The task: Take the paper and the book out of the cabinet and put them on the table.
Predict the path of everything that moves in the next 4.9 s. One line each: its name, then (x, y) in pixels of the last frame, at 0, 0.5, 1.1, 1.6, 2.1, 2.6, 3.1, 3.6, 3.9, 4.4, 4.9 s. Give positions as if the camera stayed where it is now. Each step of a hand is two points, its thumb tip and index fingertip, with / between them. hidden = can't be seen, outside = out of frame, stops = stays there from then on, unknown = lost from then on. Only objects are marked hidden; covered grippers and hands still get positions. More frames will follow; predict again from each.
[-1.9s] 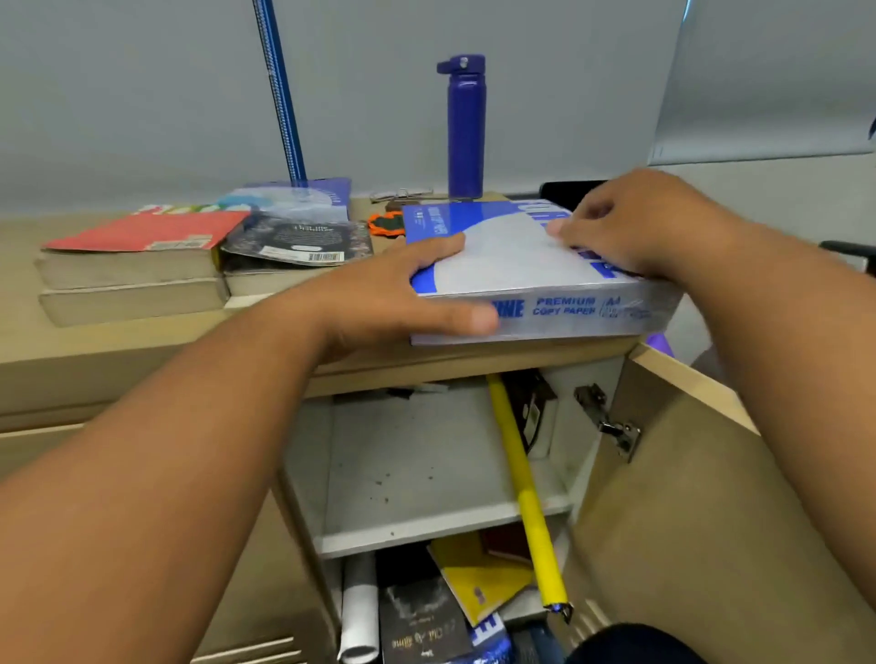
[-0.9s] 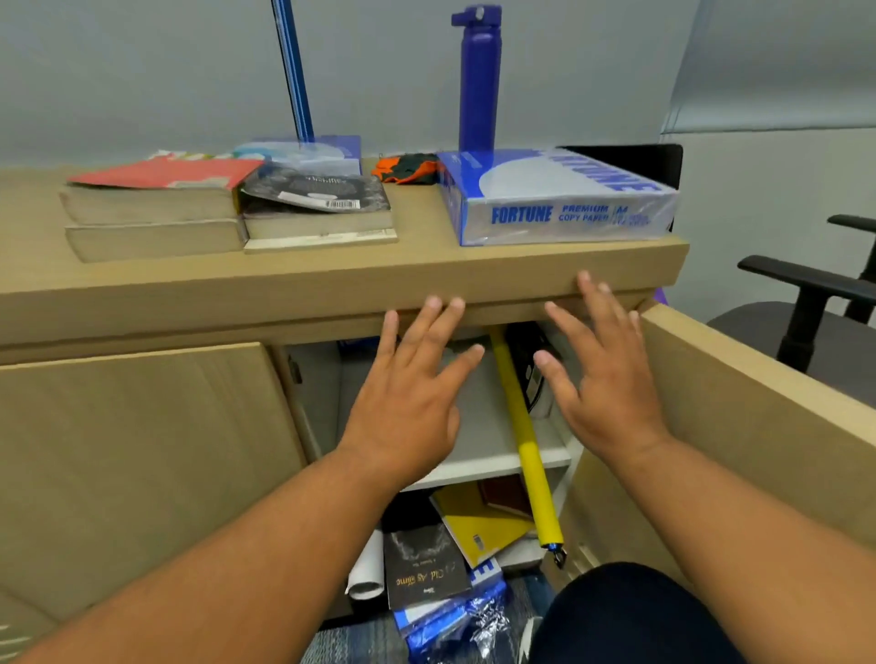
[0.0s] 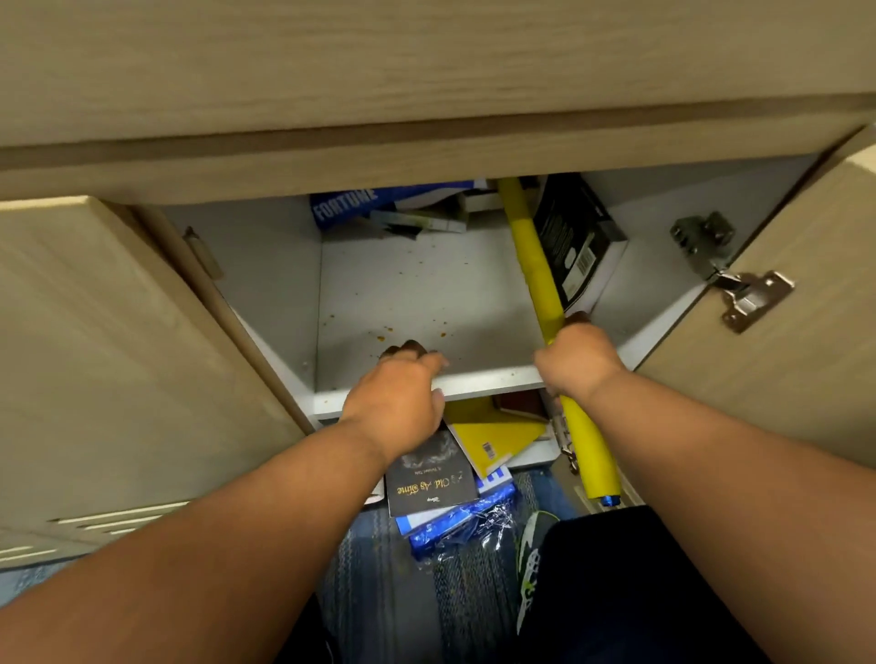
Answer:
yellow paper roll: (553, 326) (606, 397) hidden hidden hidden outside hidden hidden hidden hidden hidden
black paperback with curled cover: (579, 244) (579, 244) (579, 244) (579, 244) (579, 244) (579, 244) (579, 244) (579, 244) (579, 244) (555, 237) (476, 270)
left hand: (439, 383)/(448, 352) (461, 345)/(514, 251) (597, 354)/(536, 333) unknown
right hand: (549, 354)/(553, 356) (722, 479)/(708, 433) unknown

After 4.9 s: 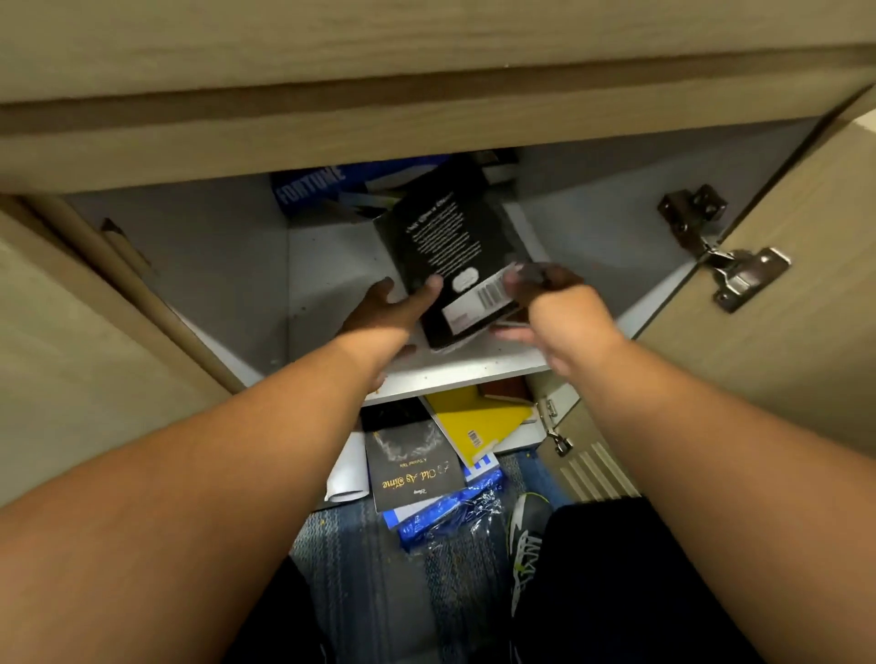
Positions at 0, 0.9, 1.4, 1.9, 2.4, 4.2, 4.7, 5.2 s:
black paperback with curled cover: (454, 253) (410, 307) hidden hidden hidden hidden hidden hidden
blue copy paper ream with loose plastic wrap: (356, 182) (356, 182) (356, 182) (356, 182) (356, 182) (356, 182) (346, 185) (335, 189)
left hand: (447, 270)/(411, 281) (385, 331)/(373, 323) (303, 239)/(250, 91) unknown
right hand: (505, 277)/(504, 275) (471, 325)/(477, 305) (536, 223)/(563, 124) unknown

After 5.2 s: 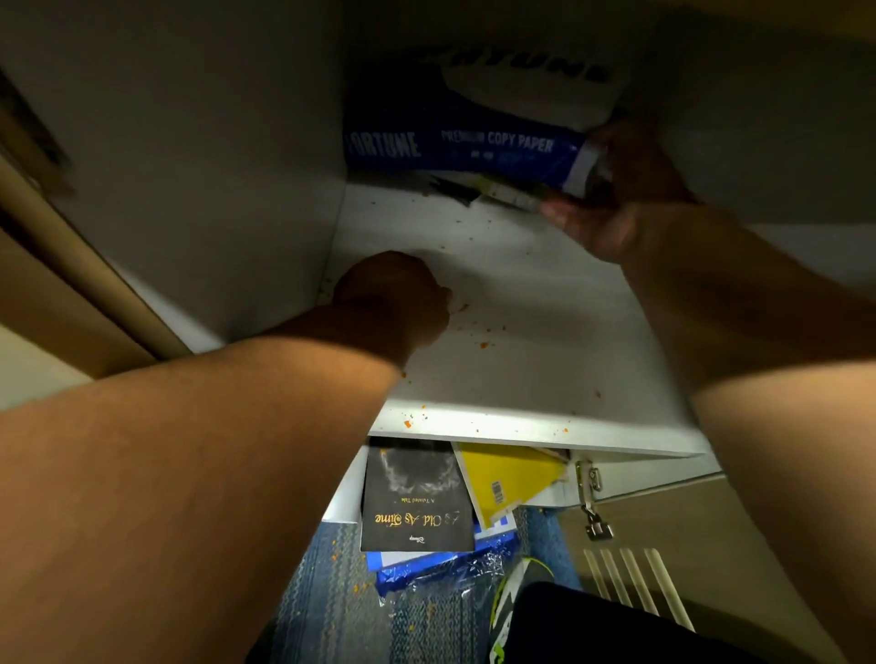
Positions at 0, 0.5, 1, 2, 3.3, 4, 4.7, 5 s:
blue copy paper ream with loose plastic wrap: (472, 116) (510, 202) (485, 272) (578, 289) hidden hidden hidden hidden
left hand: (450, 285)/(404, 285) (460, 195)/(463, 220) (428, 266)/(418, 259) (489, 196)/(416, 109) unknown
right hand: (586, 124)/(573, 145) (518, 276)/(514, 287) (551, 291)/(560, 315) (683, 302)/(740, 198) unknown

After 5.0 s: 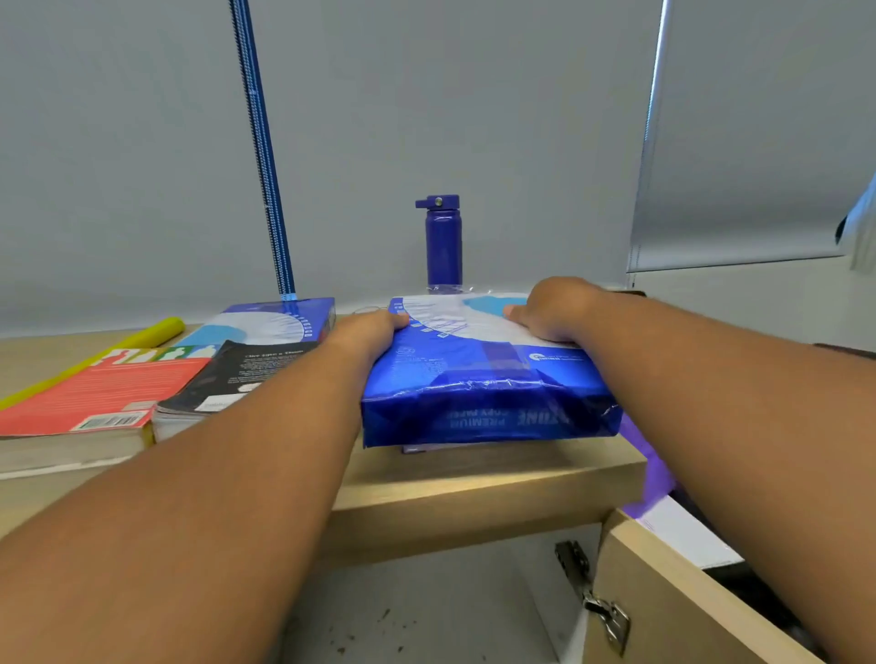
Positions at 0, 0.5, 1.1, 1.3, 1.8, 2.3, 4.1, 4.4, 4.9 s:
blue copy paper ream with loose plastic wrap: (486, 370) (486, 364) (496, 349) (489, 347) (487, 355) (490, 363) stops
white book with colorful illustration: hidden hidden hidden hidden hidden hidden (355, 473) (355, 473) (357, 493)
left hand: (415, 318)/(402, 340) (420, 327)/(408, 332) (483, 399)/(419, 331) (469, 401)/(405, 331) (446, 441)/(403, 383) outside unknown
right hand: (503, 311)/(537, 319) (486, 337)/(524, 321) (551, 398)/(553, 316) (540, 401)/(550, 317) (554, 417)/(591, 328) outside/(484, 624) unknown

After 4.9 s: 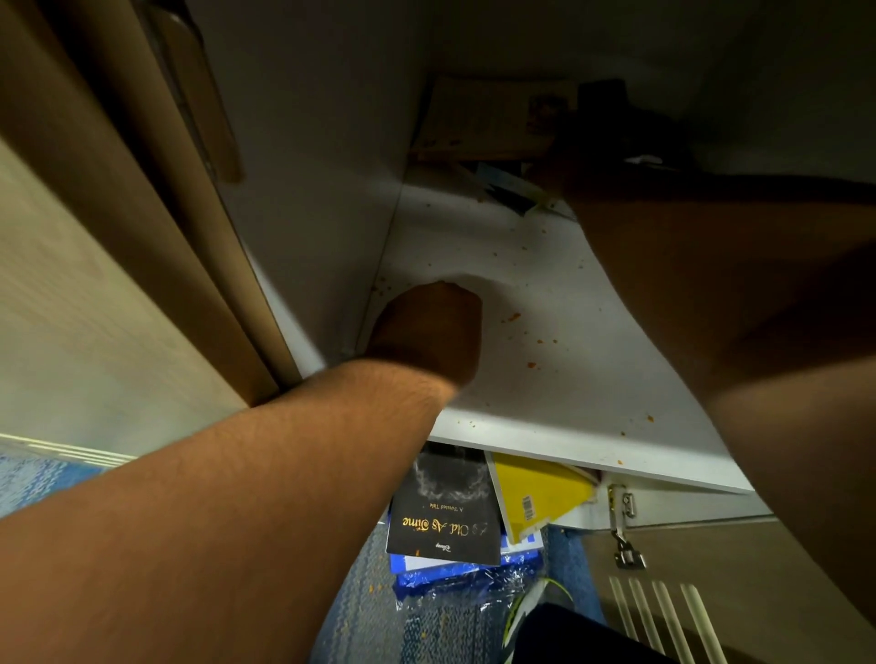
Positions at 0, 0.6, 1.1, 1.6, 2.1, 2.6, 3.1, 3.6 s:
white book with colorful illustration: (502, 138) (528, 175) (529, 294) (607, 299) (649, 441) hidden hidden hidden

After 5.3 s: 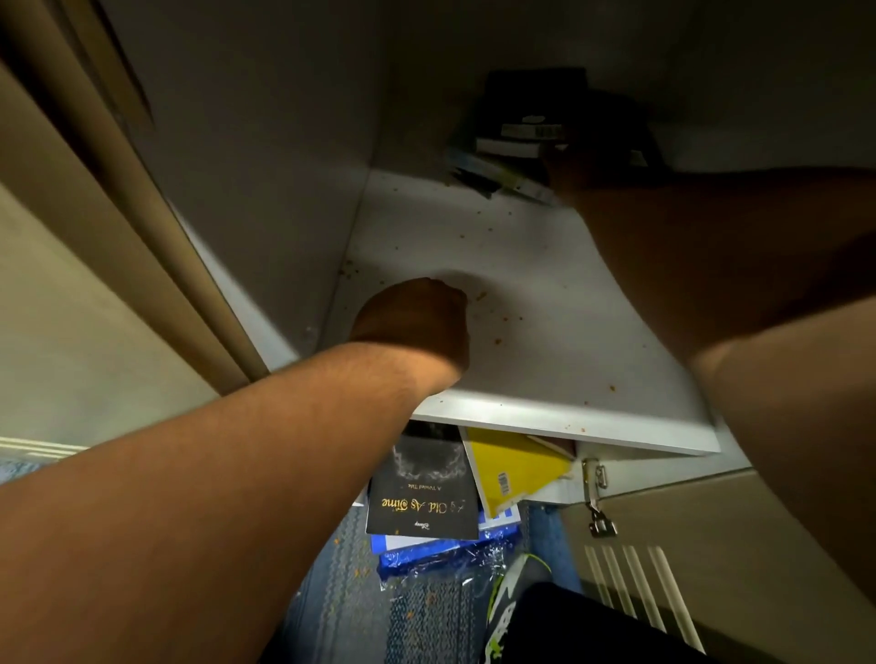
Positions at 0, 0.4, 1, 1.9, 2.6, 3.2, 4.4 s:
black Mirror Mirror paperback: (531, 112) (509, 131) (485, 152) (516, 310) hidden hidden hidden
left hand: (445, 322)/(452, 296) (440, 329)/(452, 303) (460, 311)/(451, 302) (450, 344)/(458, 339) (388, 651)/(458, 437) unknown

